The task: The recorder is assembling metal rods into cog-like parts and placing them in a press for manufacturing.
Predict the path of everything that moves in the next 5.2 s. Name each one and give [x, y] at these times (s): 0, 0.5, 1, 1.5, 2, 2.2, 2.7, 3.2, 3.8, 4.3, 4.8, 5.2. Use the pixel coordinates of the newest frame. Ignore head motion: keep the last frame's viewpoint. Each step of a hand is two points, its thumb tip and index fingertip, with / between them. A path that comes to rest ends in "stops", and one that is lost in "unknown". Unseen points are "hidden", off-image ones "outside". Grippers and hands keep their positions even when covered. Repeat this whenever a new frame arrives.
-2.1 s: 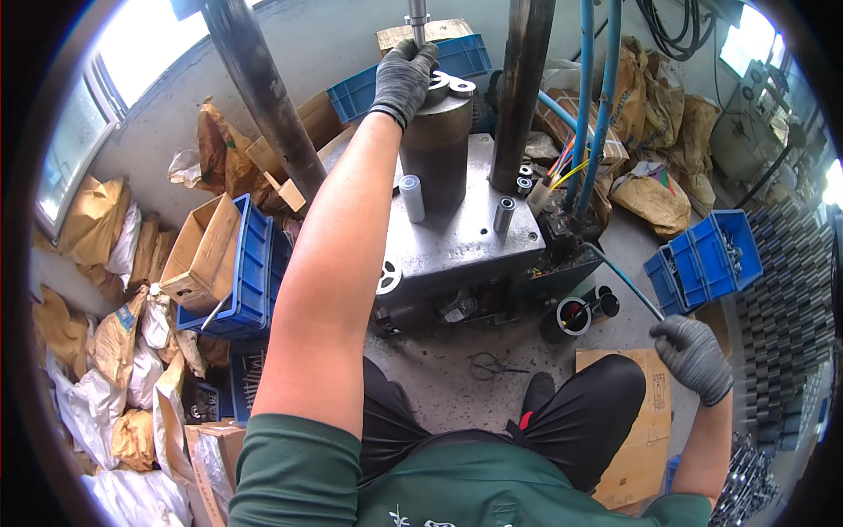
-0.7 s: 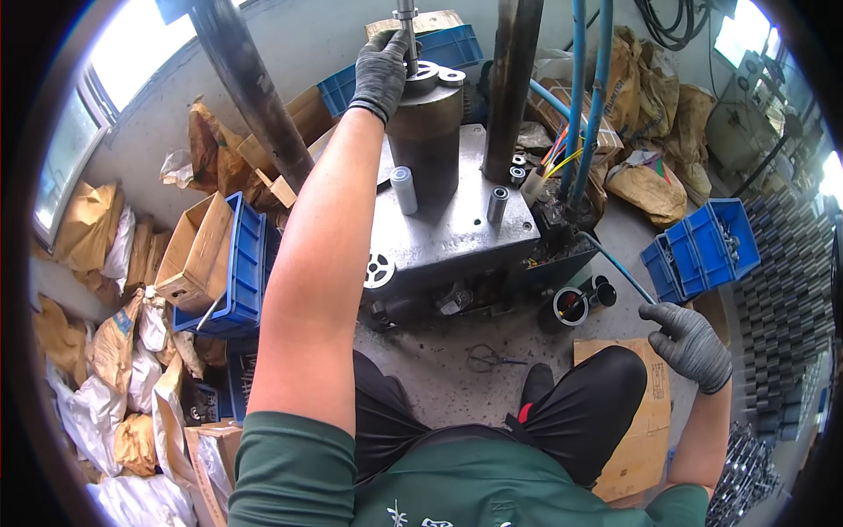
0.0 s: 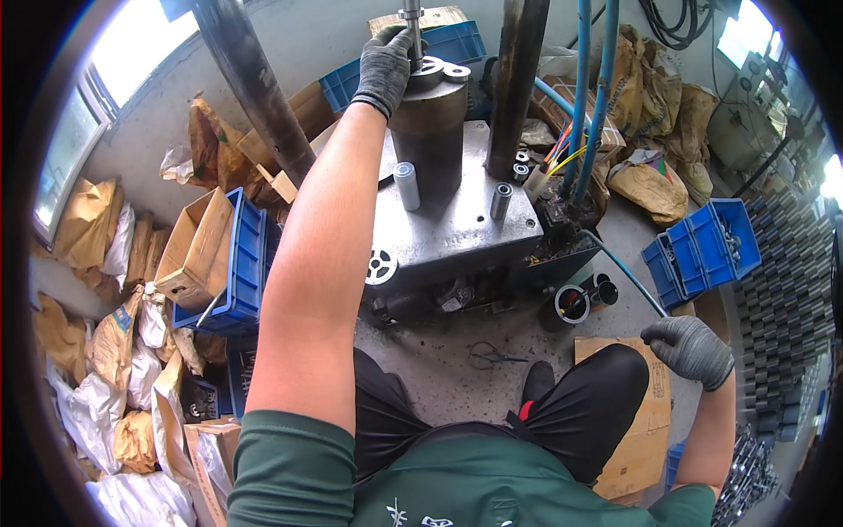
blue lever with ball knob: [632, 279] [632, 279] [632, 278] [629, 270] [630, 274] [630, 272] [650, 213] [655, 193] [656, 199] [658, 214] [657, 265] [657, 265]
long steel sleeve tube: [411, 5] [411, 5] [411, 5] [411, 5] [411, 5] [411, 5] [411, 5] [411, 5] [411, 5] outside outside outside
left hand: [409, 30]/[419, 31] [407, 34]/[417, 33] [407, 35]/[419, 35] [408, 36]/[419, 36] [408, 34]/[420, 36] [409, 35]/[420, 37] [414, 34]/[418, 31] [392, 21]/[399, 26] [396, 20]/[406, 29] [429, 47]/[413, 45] [433, 53]/[425, 46] [425, 30]/[413, 32]
right hand: [656, 341]/[649, 332] [656, 339]/[648, 329] [661, 337]/[650, 325] [660, 332]/[651, 320] [658, 337]/[648, 325] [660, 331]/[652, 316] [702, 142]/[703, 140] [687, 109]/[690, 107] [696, 127]/[695, 125] [694, 148]/[702, 160] [584, 273]/[582, 250] [504, 205]/[507, 186]

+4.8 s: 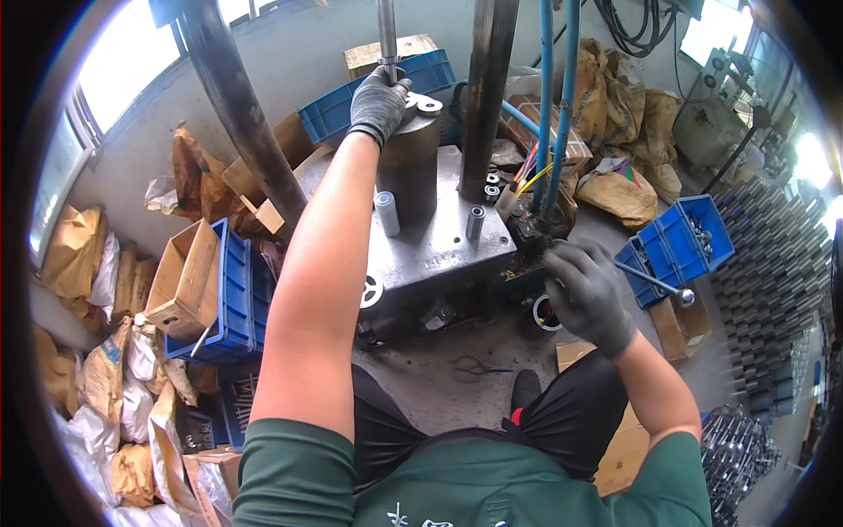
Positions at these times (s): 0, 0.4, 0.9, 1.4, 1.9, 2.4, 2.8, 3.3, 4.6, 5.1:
blue lever with ball knob: [632, 270] [632, 270] [632, 270] [632, 270] [632, 270] [632, 270] [629, 254] [624, 232] [606, 260] [602, 273]
steel rod with fitted cog wheel: [395, 95] [389, 101] [395, 98] [393, 95] [385, 77] [401, 70] [396, 69] [402, 72] [414, 66] [416, 65]
long steel sleeve tube: [387, 29] [383, 14] [388, 13] [384, 8] [293, 19] outside outside outside outside outside
small ring bearing: [491, 191] [491, 191] [489, 213] [466, 174] [441, 136] [416, 100] [409, 108] [415, 109] stops
left hand: [408, 85]/[400, 78] [400, 64]/[389, 65] [391, 46]/[399, 64] [391, 51]/[395, 68] [319, 40]/[345, 49] [350, 17]/[367, 36] [359, 13]/[368, 32] [368, 10]/[375, 32] outside/[410, 20] outside/[413, 20]
right hand: [556, 282]/[552, 261] [480, 225]/[482, 207] [473, 211]/[475, 204] [420, 111]/[421, 104] [412, 112]/[419, 93] [414, 114]/[420, 98] [570, 244]/[568, 231] [648, 187]/[658, 185] [638, 296]/[630, 285] [635, 326]/[628, 318]

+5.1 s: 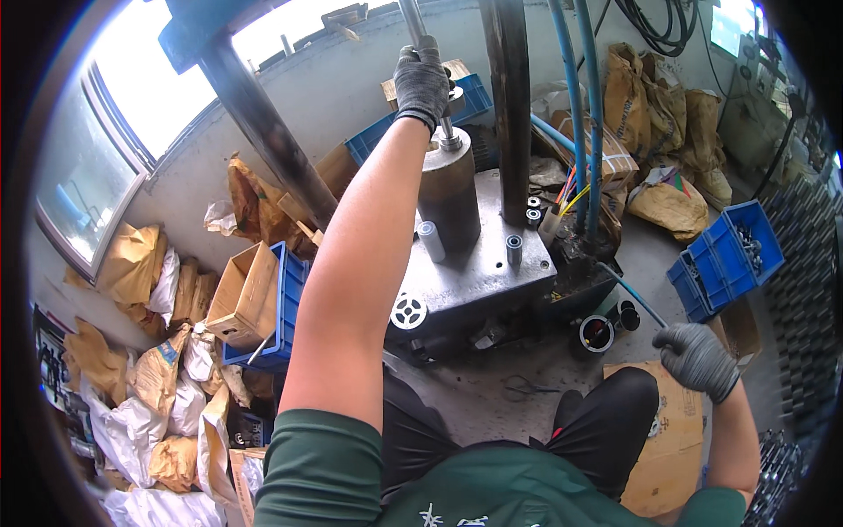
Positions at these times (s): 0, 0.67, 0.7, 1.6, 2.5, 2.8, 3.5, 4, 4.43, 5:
right hand: [667, 353]/[661, 344] [665, 370]/[659, 360] [665, 372]/[659, 363] [674, 328]/[668, 313] [663, 373]/[656, 361] [666, 359]/[659, 346] [665, 371]/[660, 363] [665, 359]/[661, 351] stops

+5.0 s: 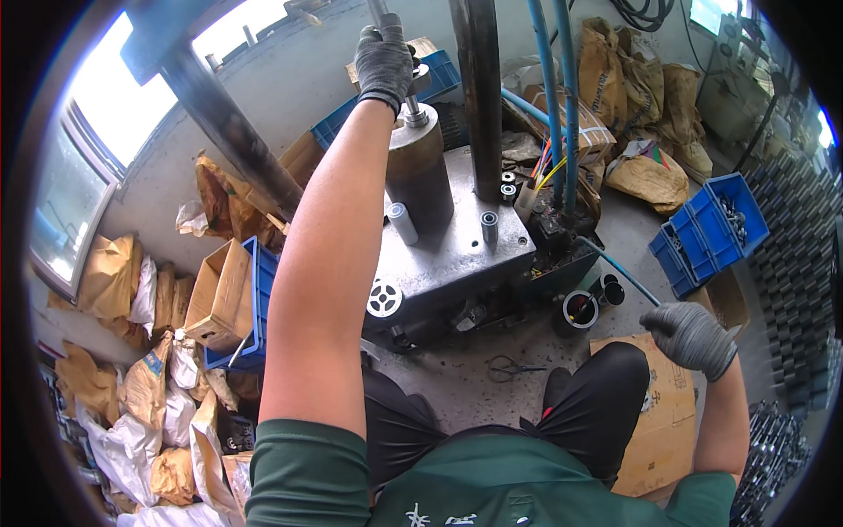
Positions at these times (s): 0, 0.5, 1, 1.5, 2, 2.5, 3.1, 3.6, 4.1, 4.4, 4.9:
blue lever with ball knob: [626, 273] [626, 274] [635, 213] [629, 207] [617, 259] [683, 272] stops
steel rod with fitted cog wheel: [410, 76] [408, 77] [408, 78] [395, 118] [503, 331] [496, 323] [515, 354] [680, 402] outside outside outside
long steel sleeve tube: [378, 9] [379, 14] [376, 12] [287, 81] [470, 251] [471, 237] stops
small ring bearing: [418, 119] [416, 118] [416, 119] [473, 250] [519, 372] [504, 361] hidden hidden hidden hidden hidden
left hand: [392, 12]/[397, 36] [389, 12]/[396, 34] [388, 13]/[395, 34] [355, 82]/[386, 93] [478, 271]/[492, 287] [481, 260]/[496, 284] [501, 298]/[513, 315] [504, 342]/[506, 339] [491, 376]/[495, 374] [492, 379]/[496, 376] [480, 371]/[484, 369]
right hand: [657, 336]/[649, 327] [657, 339]/[647, 331] [667, 142]/[670, 138] [646, 133]/[657, 131] [643, 278]/[646, 265] [536, 306]/[545, 287] [533, 336]/[516, 360] [694, 409]/[675, 397] outside outside outside

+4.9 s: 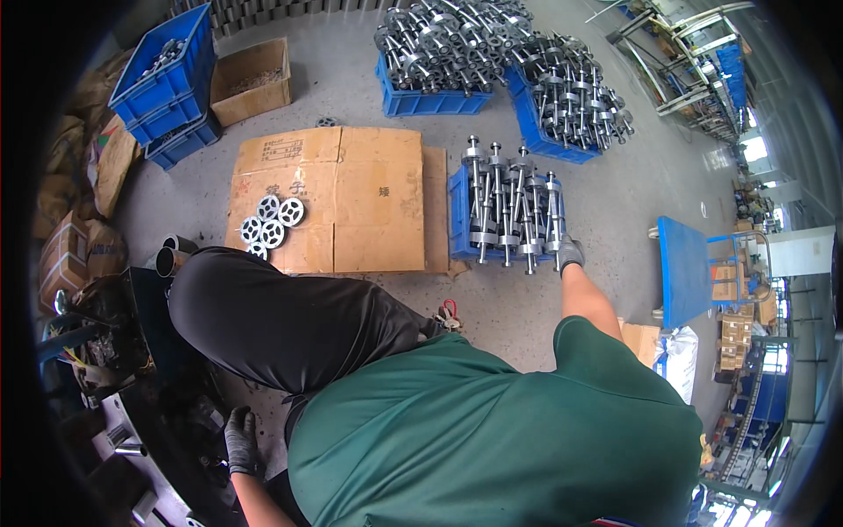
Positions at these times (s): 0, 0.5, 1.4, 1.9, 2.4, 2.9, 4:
left hand: [250, 417]/[249, 410] [251, 422]/[251, 416] [249, 418]/[249, 413] [240, 419]/[240, 414] [241, 416]/[241, 411] [225, 407]/[217, 396] outside
right hand: [571, 237]/[570, 244] [567, 226]/[566, 247] [571, 233]/[576, 246] [561, 233]/[575, 241] [553, 237]/[568, 240] [471, 170]/[472, 157] [104, 345]/[103, 344]

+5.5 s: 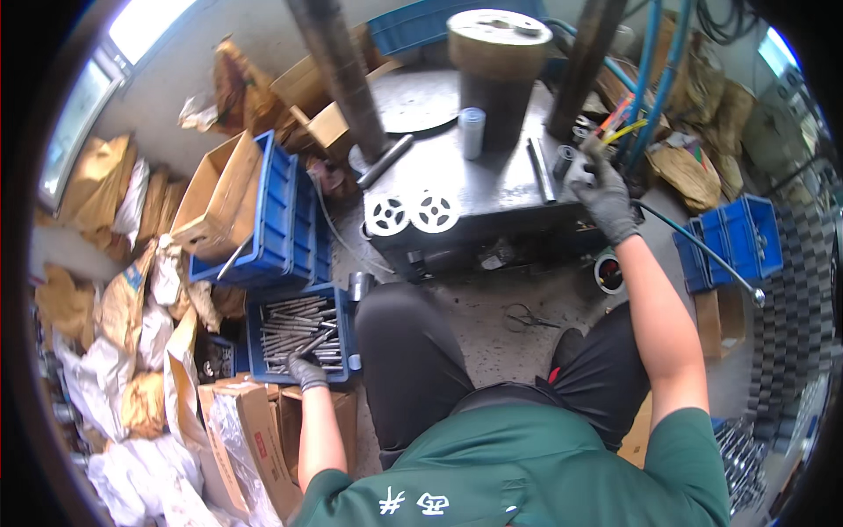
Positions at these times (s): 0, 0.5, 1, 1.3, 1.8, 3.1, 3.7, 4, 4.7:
plain steel rod: [311, 347] [341, 177] [390, 167] [396, 168] [398, 143] [439, 156] [443, 168] [484, 260] [591, 227]
small ring bearing: hidden [589, 135] [586, 146] [586, 143] [571, 124] hidden hidden hidden hidden
perforated metal cog wheel: [433, 211] [433, 211] [433, 211] [433, 211] [433, 211] [433, 211] [444, 216] [449, 220] [563, 271]
left hand: [294, 349]/[293, 345] [356, 181]/[341, 156] [410, 180]/[423, 163] [421, 186]/[430, 169] [424, 176]/[432, 154] [423, 187]/[422, 168] [456, 237]/[445, 201] [455, 240]/[464, 189] [563, 241]/[570, 240]
right hand: [578, 182]/[590, 149] [568, 161]/[575, 143] [575, 159]/[575, 148] [584, 150]/[588, 138] [569, 140]/[567, 117] [422, 137]/[429, 140] [428, 161]/[432, 166] [471, 255]/[458, 241] [576, 219]/[568, 207]

